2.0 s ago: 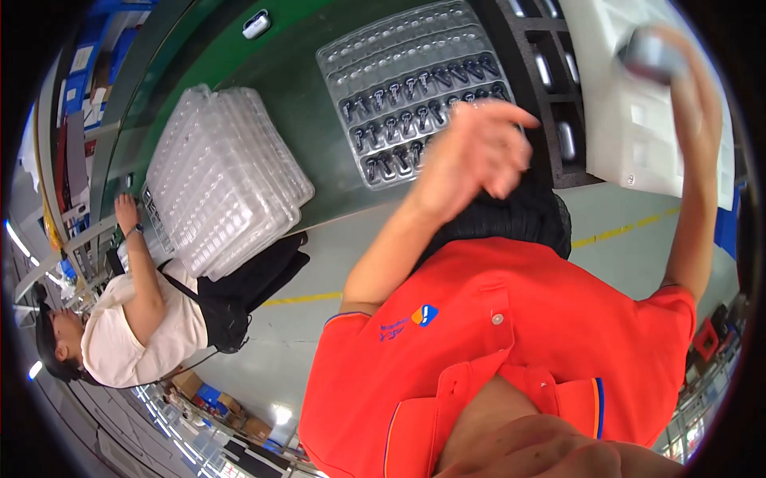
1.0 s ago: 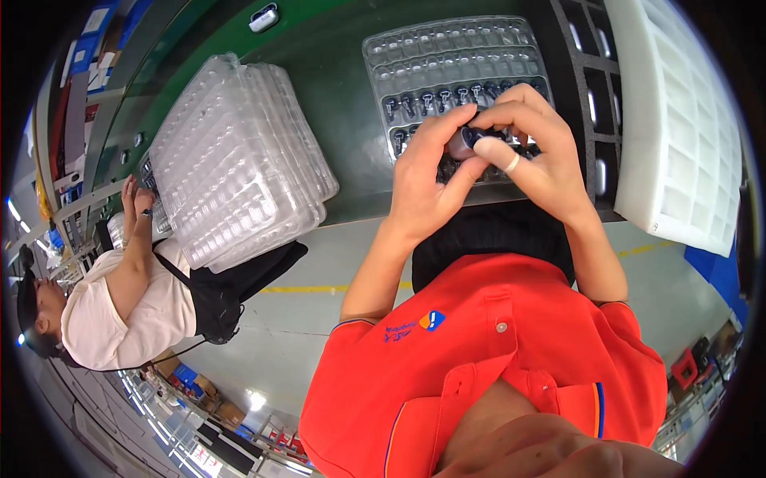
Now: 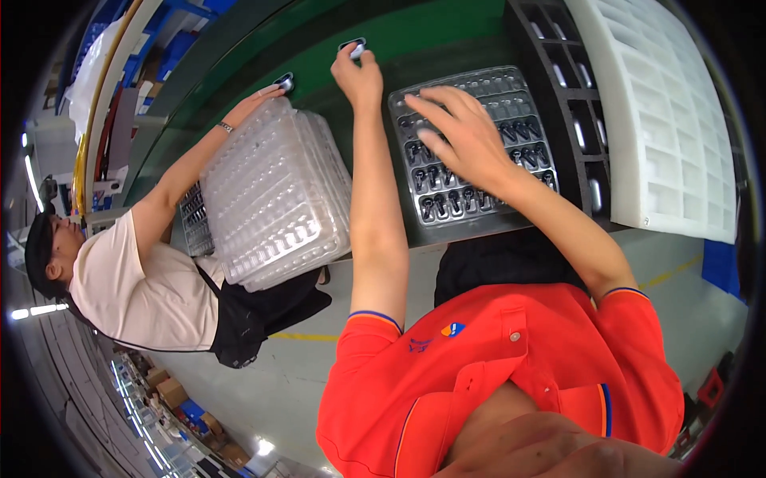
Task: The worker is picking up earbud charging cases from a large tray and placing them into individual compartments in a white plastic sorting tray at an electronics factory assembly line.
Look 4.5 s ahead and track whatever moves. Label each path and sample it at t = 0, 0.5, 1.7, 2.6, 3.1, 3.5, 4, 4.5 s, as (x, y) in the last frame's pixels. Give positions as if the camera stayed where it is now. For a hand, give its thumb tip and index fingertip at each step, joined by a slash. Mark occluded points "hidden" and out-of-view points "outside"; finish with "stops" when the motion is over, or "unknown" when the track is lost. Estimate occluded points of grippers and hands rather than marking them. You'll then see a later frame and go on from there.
silver-blue earbud charging case: (352, 49) (273, 94) (273, 94) (273, 94) (273, 94) (273, 94) hidden hidden
silver-blue earbud charging case: hidden hidden (681, 71) (590, 72) (422, 76) (366, 103) (366, 60) (296, 82)
white foam compartment tray: (664, 119) (655, 115) (665, 107) (652, 95) stops
dark earbud: hidden hidden hidden hidden hidden (438, 118) (417, 128) (419, 123)
left hand: (366, 51)/(353, 44) (500, 45)/(494, 27) (671, 221)/(672, 217) (541, 110)/(544, 96) (487, 138)/(464, 110) (460, 136)/(434, 117) (375, 55)/(360, 53) (382, 90)/(369, 83)
right hand: (432, 139)/(419, 116) (692, 73)/(689, 61) (627, 78)/(617, 77) (577, 99)/(544, 89) (491, 86)/(480, 77) (450, 124)/(443, 103) (426, 129)/(419, 122) (424, 119)/(419, 114)

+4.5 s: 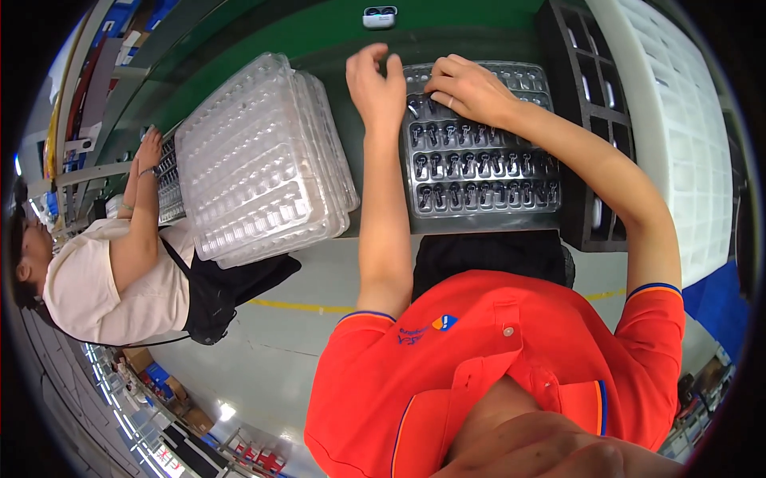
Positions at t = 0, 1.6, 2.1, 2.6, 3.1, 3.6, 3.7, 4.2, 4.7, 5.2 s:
silver-blue earbud charging case: hidden hidden hidden hidden (558, 112) (508, 98) (467, 56) (415, 10) (403, 0) (403, 0)
dark earbud: hidden hidden hidden hidden hidden (505, 98) (498, 41) (441, 104) hidden hidden
left hand: (393, 58)/(380, 47) (422, 104)/(410, 90) (409, 120)/(404, 108) (457, 85)/(482, 87) (524, 128)/(512, 97) (500, 119)/(491, 75) (456, 74)/(446, 39) (416, 17)/(407, 8) (438, 78)/(429, 56) (456, 75)/(450, 54)

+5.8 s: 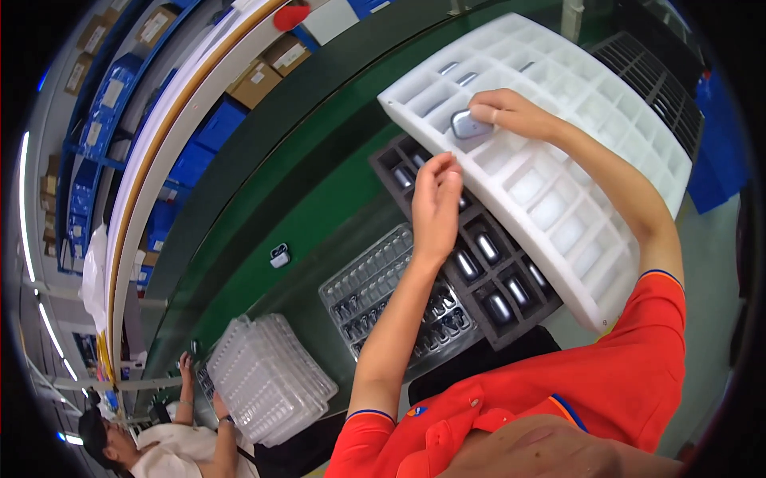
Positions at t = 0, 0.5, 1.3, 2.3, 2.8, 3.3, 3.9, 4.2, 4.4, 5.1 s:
silver-blue earbud charging case: (470, 124) (401, 274) (303, 302) (280, 257) (247, 300) stops
silver-blue earbud charging case: hidden hidden hidden hidden hidden (452, 121) (390, 317) (377, 300) (370, 294) (303, 252)
dark earbud: hidden hidden (314, 287) (352, 299) hidden hidden (354, 300) stops
dark earbud: hidden hidden hidden hidden hidden hidden hidden hidden (396, 272) (365, 260)
left hand: (451, 173)/(453, 156) (413, 254)/(412, 223) (363, 277)/(332, 250) (316, 247)/(300, 238) (360, 289)/(345, 273) (385, 264)/(378, 249) (376, 263)/(412, 281) (371, 283)/(381, 254) (388, 295)/(356, 266) (316, 247)/(297, 240)
right hand: (479, 133)/(475, 137) (429, 281)/(396, 225) (348, 271)/(347, 259) (370, 286)/(359, 281) (477, 88)/(474, 83) (458, 124)/(455, 125) (405, 304)/(395, 290) (389, 294)/(367, 261) (381, 253)/(373, 243) (368, 257)/(366, 249)

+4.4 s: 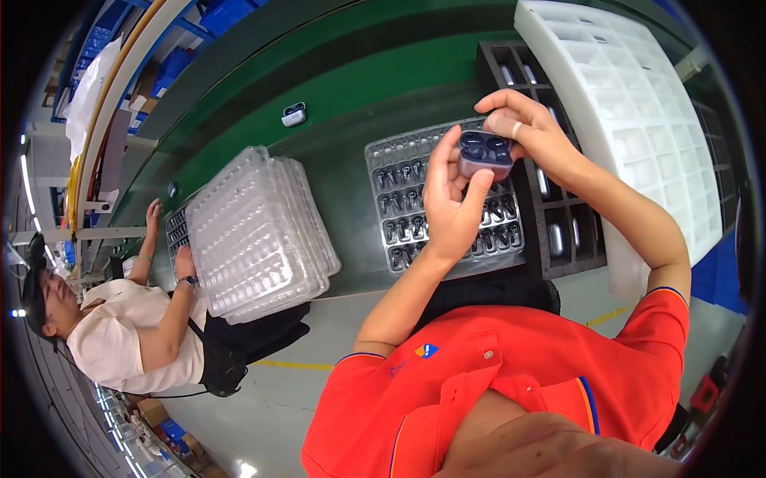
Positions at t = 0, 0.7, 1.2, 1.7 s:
silver-blue earbud charging case: (485, 153) (367, 100) (356, 85) (339, 88)
dark earbud: (498, 151) (441, 133) (429, 166) hidden
left hand: (486, 169)/(454, 126) (380, 103)/(358, 89) (360, 88)/(333, 80) (442, 168)/(428, 138)
right hand: (492, 124)/(478, 114) (447, 131)/(446, 123) (433, 167)/(427, 157) (593, 24)/(592, 13)

